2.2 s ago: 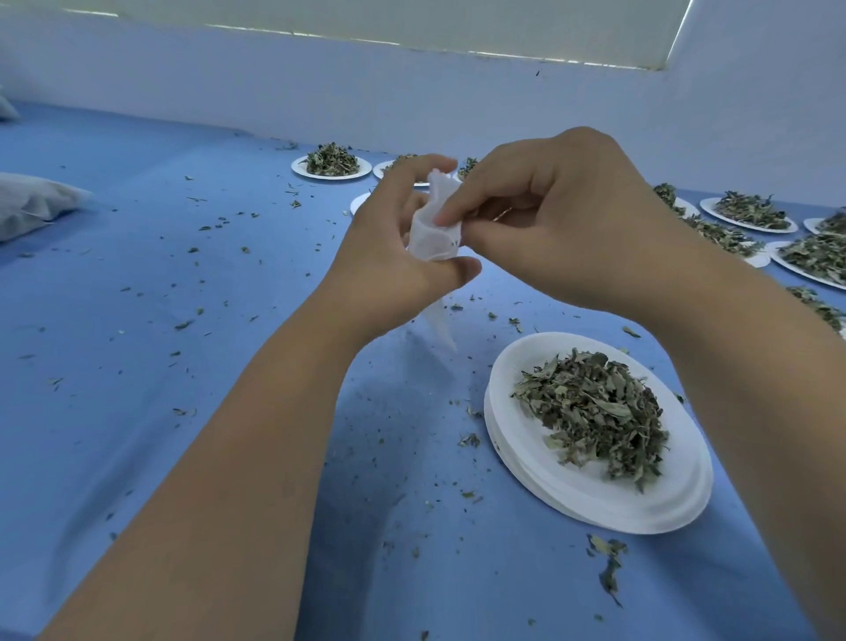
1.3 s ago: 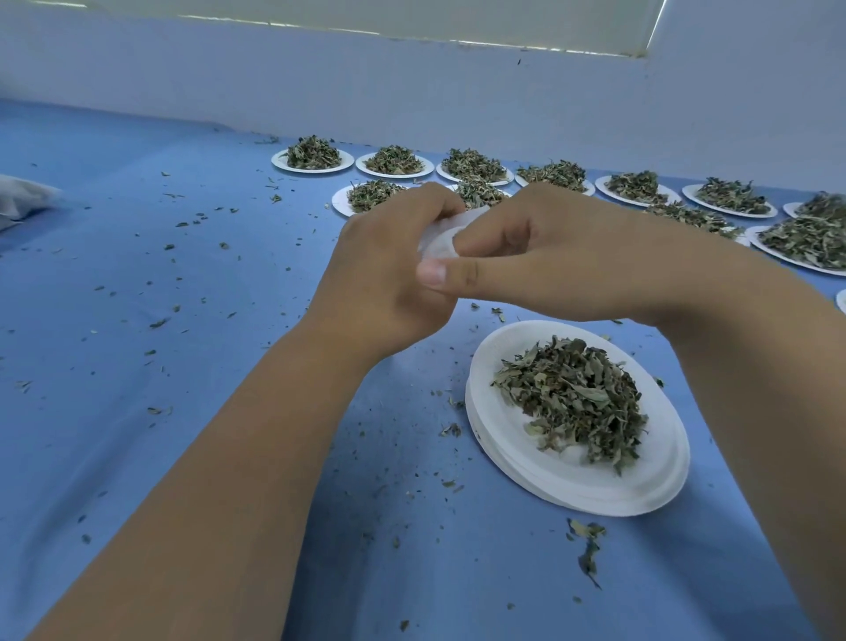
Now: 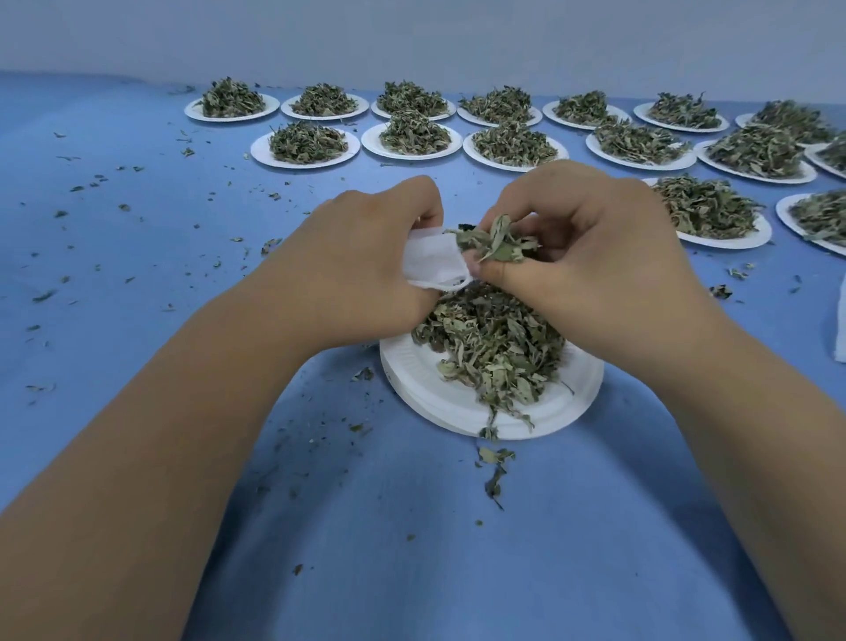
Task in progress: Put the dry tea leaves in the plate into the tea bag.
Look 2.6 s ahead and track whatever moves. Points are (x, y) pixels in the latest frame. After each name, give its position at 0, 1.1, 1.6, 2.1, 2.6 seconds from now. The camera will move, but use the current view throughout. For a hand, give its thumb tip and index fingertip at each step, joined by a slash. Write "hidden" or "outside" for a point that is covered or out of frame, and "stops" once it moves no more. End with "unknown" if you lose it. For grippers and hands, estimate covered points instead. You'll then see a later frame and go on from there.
white drawstring tea bag: (434, 259) (426, 249) (413, 255) (416, 259) (420, 248)
bunch of dry tea leaves: (497, 242) (458, 224) (457, 247) (451, 225) (441, 214)
left hand: (428, 285)/(433, 237) (433, 279)/(449, 203) (417, 283)/(437, 211) (429, 283)/(448, 216) (437, 269)/(445, 231)
right hand: (466, 260)/(480, 244) (473, 248)/(473, 244) (478, 263)/(468, 250) (457, 242)/(485, 218) (464, 248)/(465, 226)

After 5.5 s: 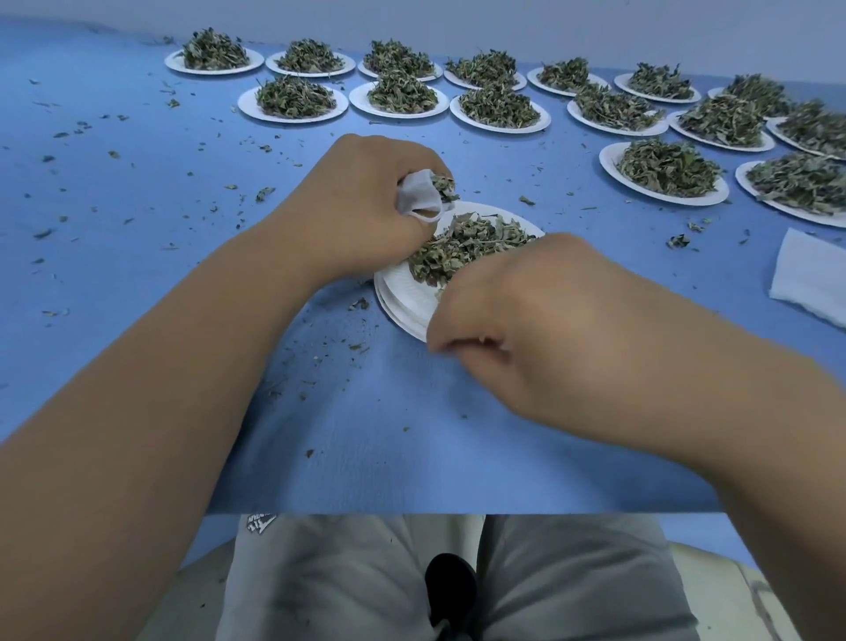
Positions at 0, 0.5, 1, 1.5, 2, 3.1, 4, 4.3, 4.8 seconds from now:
white drawstring tea bag: (420, 194) (400, 184) (393, 187) (405, 191) (410, 207) (464, 165) (455, 159) (453, 160) (457, 148)
bunch of dry tea leaves: (469, 244) (463, 255) (463, 198) (457, 177) (451, 225) (482, 258) stops
left hand: (418, 212)/(444, 196) (406, 209)/(430, 167) (392, 213)/(392, 183) (408, 216)/(414, 160) (416, 223)/(436, 171) (453, 175)/(461, 140) (423, 170)/(462, 173) (381, 168)/(440, 155) (446, 165)/(444, 134)
right hand: (467, 342)/(450, 362) (429, 280)/(423, 230) (466, 189)/(463, 185) (463, 166)/(464, 143) (451, 203)/(426, 198) (456, 179)/(463, 144) (473, 139)/(477, 122) (478, 138)/(474, 103) (467, 167)/(463, 116)

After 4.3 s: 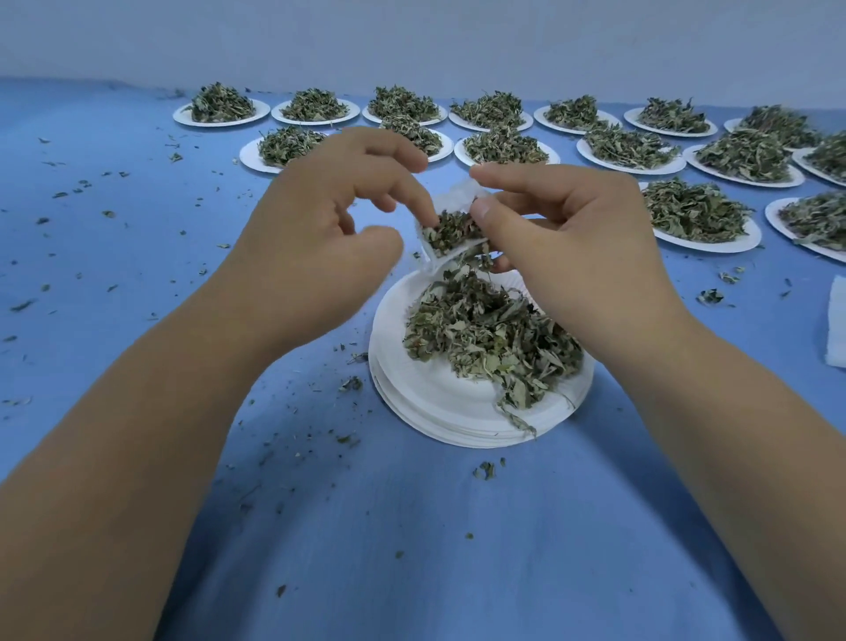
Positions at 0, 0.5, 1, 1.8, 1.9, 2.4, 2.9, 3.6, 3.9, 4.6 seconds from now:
white drawstring tea bag: (452, 227) (456, 213) (441, 220) (409, 222) (403, 213) (385, 192) (379, 199) (391, 215) (397, 226) (395, 226)
bunch of dry tea leaves: (490, 332) (490, 332) (490, 332) (490, 332) (490, 332) (490, 332) (490, 332) (490, 332) (490, 332) (456, 327)
left hand: (370, 242)/(436, 225) (445, 232)/(442, 199) (402, 217)/(419, 200) (477, 299)/(430, 90) (468, 294)/(412, 72) (413, 240)/(405, 144) (404, 236)/(394, 167) (406, 247)/(408, 202) (426, 248)/(421, 200) (409, 255)/(414, 194)
right hand: (481, 200)/(475, 164) (468, 232)/(463, 178) (455, 220)/(450, 176) (428, 205)/(416, 183) (414, 186)/(412, 171) (434, 164)/(439, 146) (417, 235)/(429, 218) (455, 203)/(419, 219) (453, 203)/(448, 254) (429, 358)/(414, 293)

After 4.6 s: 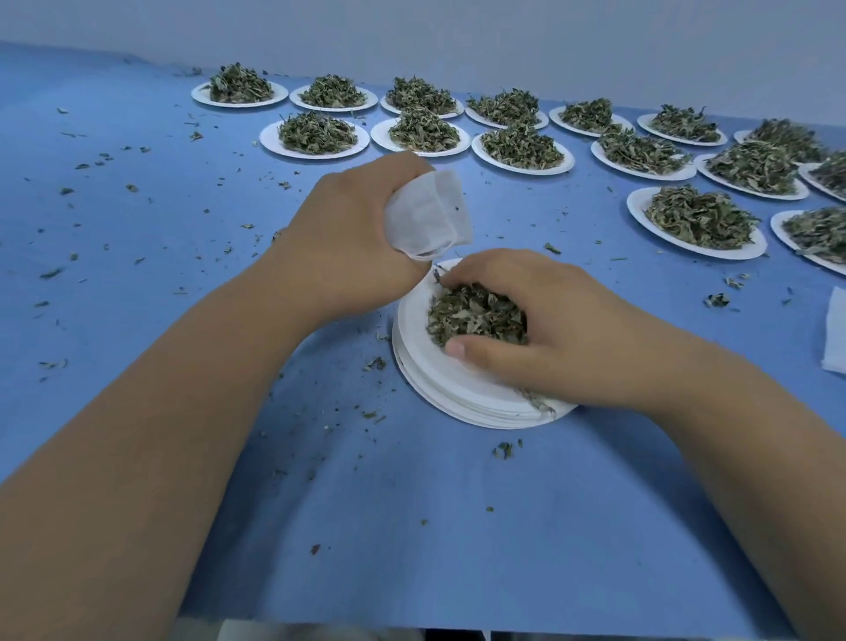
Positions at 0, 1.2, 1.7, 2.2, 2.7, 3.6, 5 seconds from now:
white drawstring tea bag: (427, 214) (422, 233) (432, 241) (435, 250) (438, 251) (449, 253) (447, 246)
bunch of dry tea leaves: (478, 315) (515, 226) (522, 232) (509, 239) (495, 233) (527, 327) (527, 327)
left hand: (439, 243)/(447, 185) (418, 259)/(430, 235) (432, 266)/(438, 235) (422, 274)/(437, 249) (428, 278)/(454, 236) (469, 282)/(488, 232) (459, 272)/(483, 169)
right hand: (453, 342)/(439, 281) (463, 236)/(469, 221) (471, 243)/(466, 235) (471, 257)/(451, 244) (475, 252)/(500, 222) (468, 252)/(492, 236) (485, 191)/(442, 235)

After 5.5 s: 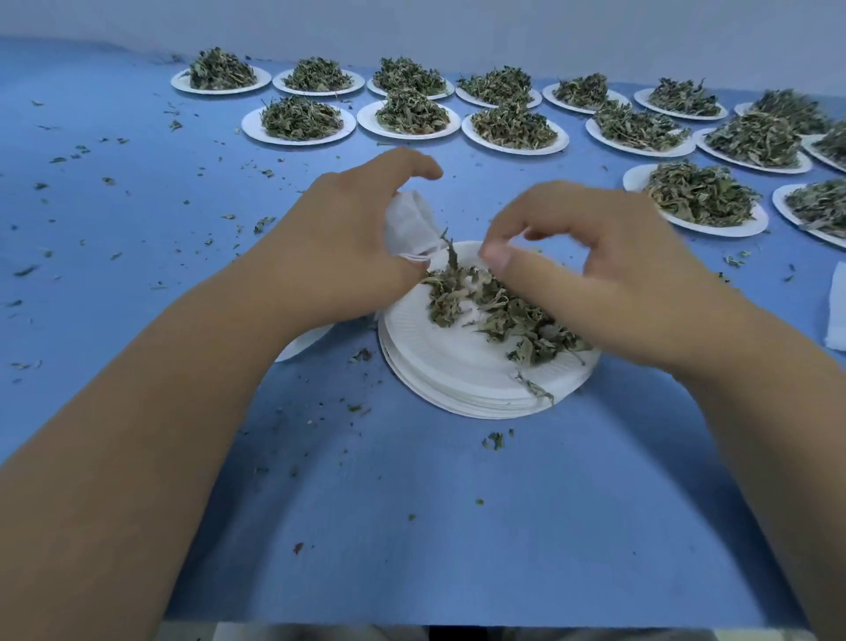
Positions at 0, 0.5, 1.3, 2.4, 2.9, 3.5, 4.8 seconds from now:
white drawstring tea bag: (412, 225) (410, 222) (409, 223) (412, 227) (412, 227) (417, 235) (436, 256)
bunch of dry tea leaves: (508, 311) (480, 291) (476, 300) (482, 285) (498, 317) (498, 312) (486, 234)
left hand: (427, 251)/(445, 163) (429, 244)/(441, 171) (413, 246)/(435, 177) (414, 251)/(441, 182) (418, 251)/(443, 180) (424, 263)/(452, 184) (427, 286)/(462, 157)
right hand: (487, 245)/(485, 257) (448, 301)/(442, 272) (457, 310)/(437, 279) (454, 289)/(437, 276) (480, 436)/(429, 294) (463, 323)/(445, 312) (477, 249)/(465, 218)

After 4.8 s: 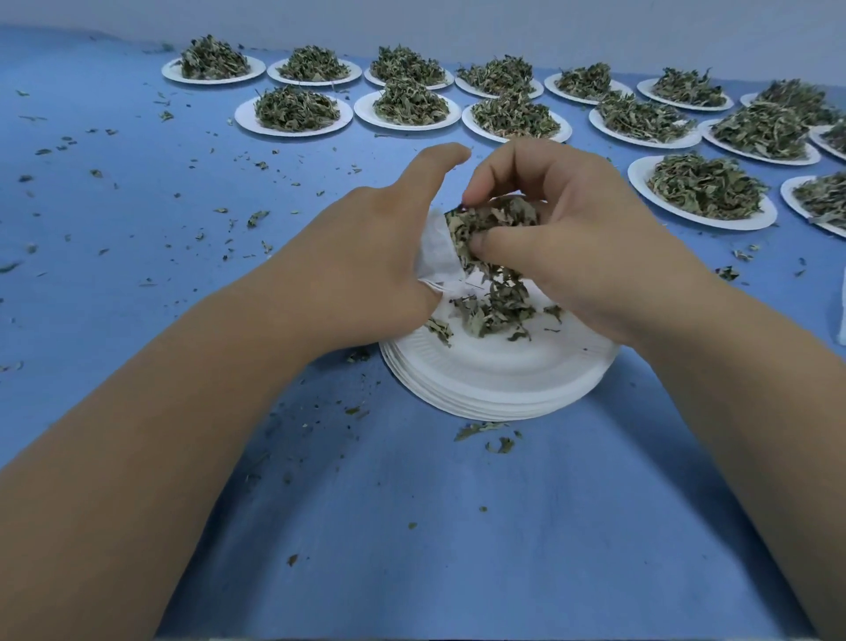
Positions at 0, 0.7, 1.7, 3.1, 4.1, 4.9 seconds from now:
white drawstring tea bag: (436, 251) (433, 250) (418, 238) (419, 235) (424, 240) (414, 227)
bunch of dry tea leaves: (489, 227) (465, 254) (502, 314) stops
left hand: (427, 282)/(464, 146) (430, 277)/(464, 144) (439, 253)/(457, 131) (447, 250)/(466, 119) (444, 249)/(474, 122) (433, 243)/(464, 105)
right hand: (480, 243)/(468, 211) (479, 262)/(421, 238) (499, 252)/(440, 229) (478, 251)/(426, 233) (460, 242)/(430, 228) (425, 267)/(400, 242)

